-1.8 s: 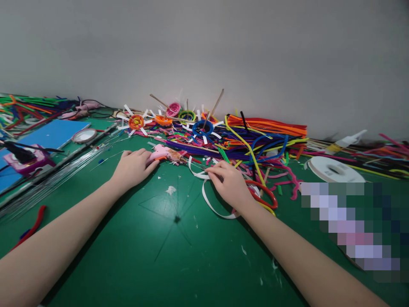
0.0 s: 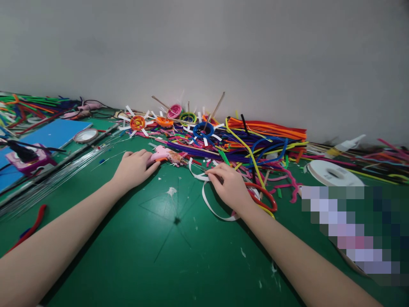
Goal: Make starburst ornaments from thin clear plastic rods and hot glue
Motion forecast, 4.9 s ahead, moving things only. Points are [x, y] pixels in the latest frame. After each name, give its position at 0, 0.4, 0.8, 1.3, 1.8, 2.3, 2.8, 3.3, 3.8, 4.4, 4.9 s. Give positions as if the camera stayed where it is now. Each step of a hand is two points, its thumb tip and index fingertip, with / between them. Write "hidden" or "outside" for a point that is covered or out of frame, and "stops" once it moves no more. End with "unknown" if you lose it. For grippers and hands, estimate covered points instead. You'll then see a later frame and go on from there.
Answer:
clear plastic rod starburst with glue center: [171, 192] [172, 192] [172, 191] [173, 191] [173, 190] [173, 190] [173, 190] [172, 190] [172, 190] [161, 195] [154, 190]
left hand: [160, 163]/[151, 164] [160, 163]/[152, 163] [159, 163]/[152, 164] [160, 164]/[152, 162] [161, 165]/[153, 159] [148, 153]/[148, 151] [146, 158]/[152, 160] [150, 170]/[136, 188] [170, 222]/[157, 220] [146, 206]/[151, 203] [151, 200]/[157, 206]
right hand: [211, 173]/[204, 175] [209, 174]/[204, 176] [210, 173]/[205, 176] [209, 174]/[204, 176] [212, 167]/[207, 168] [198, 198]/[193, 199] [193, 212]/[189, 214] [194, 209]/[190, 212] [203, 203]/[199, 205] [202, 204]/[198, 208] [195, 219]/[189, 224]

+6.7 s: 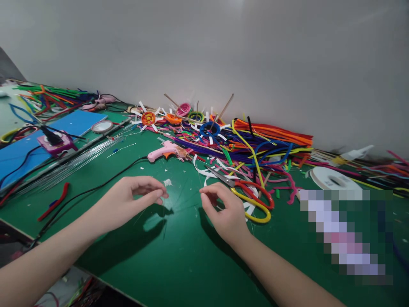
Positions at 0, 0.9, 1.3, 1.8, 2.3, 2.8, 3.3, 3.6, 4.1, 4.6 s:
clear plastic rod starburst with glue center: [167, 182] [169, 182] [177, 176] [177, 176] [176, 173] [177, 174] [176, 174] [176, 174] [177, 175] [173, 172]
left hand: [165, 190]/[165, 194] [174, 179]/[177, 187] [171, 182]/[175, 166] [174, 196]/[167, 184] [166, 192]/[173, 184] [166, 191]/[173, 183] [166, 192]/[173, 185] [166, 192]/[174, 185] [171, 194]/[176, 185] [169, 190]/[174, 183]
right hand: [205, 193]/[200, 195] [211, 194]/[206, 196] [206, 195]/[201, 197] [195, 197]/[190, 197] [194, 194]/[189, 193] [196, 193]/[189, 191] [196, 193]/[188, 192] [196, 193]/[187, 192] [197, 192]/[190, 189] [198, 189]/[191, 187]

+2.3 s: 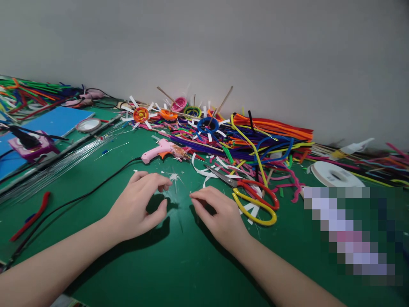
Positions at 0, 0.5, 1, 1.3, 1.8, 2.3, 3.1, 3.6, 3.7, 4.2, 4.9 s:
left hand: [163, 198]/[171, 189] [163, 198]/[171, 189] [163, 199]/[171, 191] [163, 199]/[172, 191] [169, 201]/[174, 190] [167, 197]/[172, 188] [156, 184]/[171, 176] [158, 186]/[172, 177] [158, 186]/[171, 177] [158, 187]/[172, 178] [158, 189]/[173, 179]
right hand: [195, 200]/[189, 199] [197, 198]/[190, 197] [197, 199]/[188, 198] [197, 198]/[187, 197] [198, 197]/[190, 194] [200, 194]/[191, 192] [200, 193]/[192, 192] [201, 193]/[192, 193] [202, 193]/[194, 192] [200, 195]/[194, 194] [198, 197]/[192, 193]

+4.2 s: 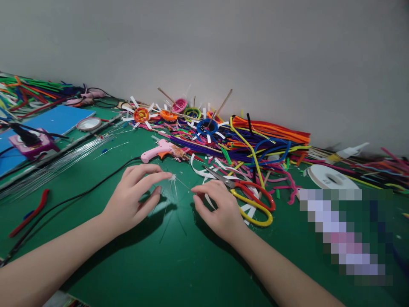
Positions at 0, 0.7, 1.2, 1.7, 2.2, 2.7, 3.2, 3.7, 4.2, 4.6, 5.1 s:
left hand: [156, 186]/[171, 177] [157, 188]/[172, 179] [162, 194]/[175, 180] [165, 197]/[176, 180] [165, 198]/[175, 192] [170, 202]/[184, 206] [175, 202]/[179, 203] [176, 206]/[181, 205] [165, 199]/[172, 191] [162, 200]/[159, 189] [163, 192]/[167, 201]
right hand: [198, 195]/[192, 193] [196, 197]/[189, 193] [195, 198]/[189, 193] [194, 201]/[189, 196] [196, 198]/[191, 194] [204, 190]/[199, 185] [195, 198]/[193, 192] [196, 197]/[192, 191] [197, 197]/[193, 191] [206, 190]/[200, 186] [184, 182]/[177, 174]

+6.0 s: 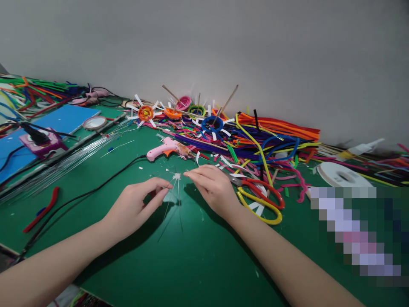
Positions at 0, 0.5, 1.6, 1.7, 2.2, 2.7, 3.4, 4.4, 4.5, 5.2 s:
right hand: [194, 178]/[182, 176] [191, 178]/[180, 177] [194, 196]/[188, 195] [194, 196]/[188, 195] [193, 196]/[188, 197] [194, 195]/[189, 196] [193, 194]/[190, 191] [197, 188]/[187, 186] [195, 189]/[189, 189] [179, 217]/[171, 208]

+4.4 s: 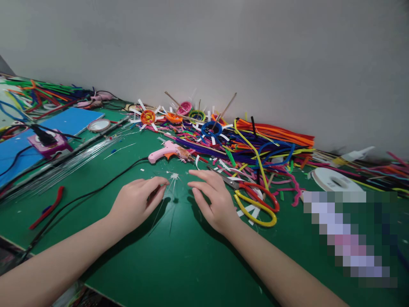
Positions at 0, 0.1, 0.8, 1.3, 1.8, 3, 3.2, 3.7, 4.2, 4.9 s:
right hand: [196, 190]/[187, 188] [194, 190]/[189, 190] [178, 217]/[171, 208] [172, 219]/[170, 212] [179, 213]/[176, 210] [182, 212]/[179, 210] [182, 215]/[176, 202] [174, 212]/[181, 210] [173, 195]/[174, 196] [184, 193]/[178, 192]

